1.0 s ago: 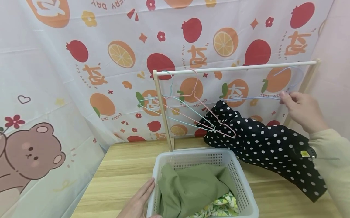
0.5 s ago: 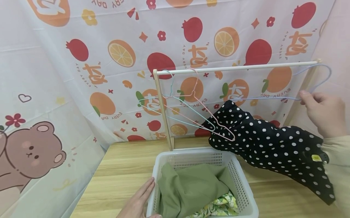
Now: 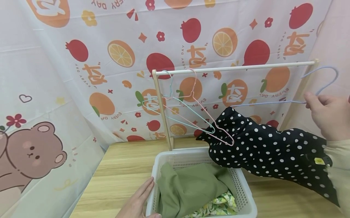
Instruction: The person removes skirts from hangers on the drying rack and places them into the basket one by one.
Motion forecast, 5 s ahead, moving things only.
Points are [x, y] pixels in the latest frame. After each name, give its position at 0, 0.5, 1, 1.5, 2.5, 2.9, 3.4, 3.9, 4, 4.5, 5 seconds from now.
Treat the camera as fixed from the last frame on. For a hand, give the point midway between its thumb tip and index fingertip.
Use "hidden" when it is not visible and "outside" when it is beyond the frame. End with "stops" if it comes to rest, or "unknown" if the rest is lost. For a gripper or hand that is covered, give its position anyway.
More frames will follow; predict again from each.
black polka-dot skirt: [268, 150] [267, 153] [269, 160] [270, 168] [260, 167] [257, 168] [238, 156] [220, 157] [215, 156] [202, 163] [195, 161]
blue wire hanger: [304, 103] [310, 108] [315, 117] [319, 124] [293, 116] [276, 116] [271, 104] [250, 102] [247, 101] [228, 107] [219, 105]
right hand: [301, 101] [306, 106] [313, 113] [317, 119] [287, 112] [271, 116] [264, 104] [243, 102] [240, 101] [220, 105] [211, 106]

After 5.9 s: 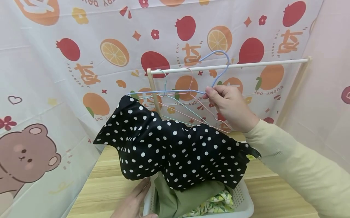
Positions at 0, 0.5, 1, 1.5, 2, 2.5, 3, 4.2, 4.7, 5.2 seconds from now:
black polka-dot skirt: [174, 148] [180, 148] [186, 151] [186, 163] [188, 166] [191, 169] [194, 169] [194, 167] [197, 168] [198, 162]
blue wire hanger: [205, 93] [211, 98] [216, 103] [215, 115] [212, 118] [211, 121] [213, 118] [212, 118] [211, 118] [216, 111]
left hand: [144, 198] [134, 184] [122, 172] [122, 145] [130, 135] [132, 133] [138, 143] [155, 153] [159, 158] [163, 166]
right hand: [197, 93] [203, 99] [208, 106] [206, 115] [205, 122] [203, 123] [205, 121] [204, 120] [203, 120] [208, 113]

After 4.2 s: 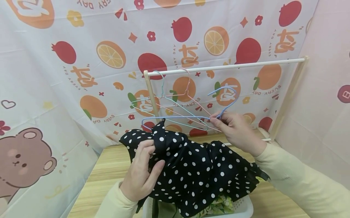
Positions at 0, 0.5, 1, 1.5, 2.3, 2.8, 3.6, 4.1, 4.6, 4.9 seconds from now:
black polka-dot skirt: [191, 170] [194, 170] [196, 164] [200, 163] [202, 165] [201, 167] [198, 173] stops
blue wire hanger: [209, 119] [208, 119] [213, 112] [218, 108] [211, 114] [204, 122] [200, 134] [200, 133] [205, 129] [210, 127]
left hand: [152, 156] [156, 161] [160, 169] [165, 170] [170, 173] [156, 154] [151, 164] [154, 172] [153, 178] [149, 181]
right hand: [201, 121] [200, 121] [206, 114] [210, 111] [204, 117] [197, 126] [193, 136] [192, 135] [197, 132] [203, 130]

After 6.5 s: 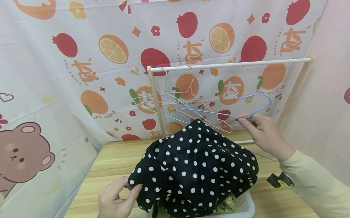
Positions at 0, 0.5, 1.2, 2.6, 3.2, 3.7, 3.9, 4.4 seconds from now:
black polka-dot skirt: [196, 170] [194, 170] [194, 178] [198, 180] stops
blue wire hanger: [238, 118] [243, 111] [236, 126] [231, 131] [228, 134] [222, 147] [216, 154] [213, 157]
left hand: [130, 184] [126, 186] [136, 179] [150, 171] [145, 158] [155, 163] [161, 172] [157, 179]
right hand: [230, 120] [235, 114] [228, 128] [223, 135] [222, 137] [215, 150] [209, 156] [207, 160]

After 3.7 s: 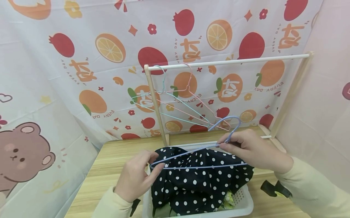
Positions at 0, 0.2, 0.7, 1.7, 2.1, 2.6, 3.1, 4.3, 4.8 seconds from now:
blue wire hanger: [219, 145] [213, 152] [210, 154] [197, 147] [200, 144] [221, 129] [243, 124] [252, 126] [237, 115]
left hand: [152, 162] [159, 170] [154, 177] [139, 177] [142, 172] [143, 172] [148, 184] [150, 189] [150, 189]
right hand: [211, 148] [206, 154] [204, 158] [238, 160] [243, 155] [263, 150] [284, 149] [288, 153] [268, 141]

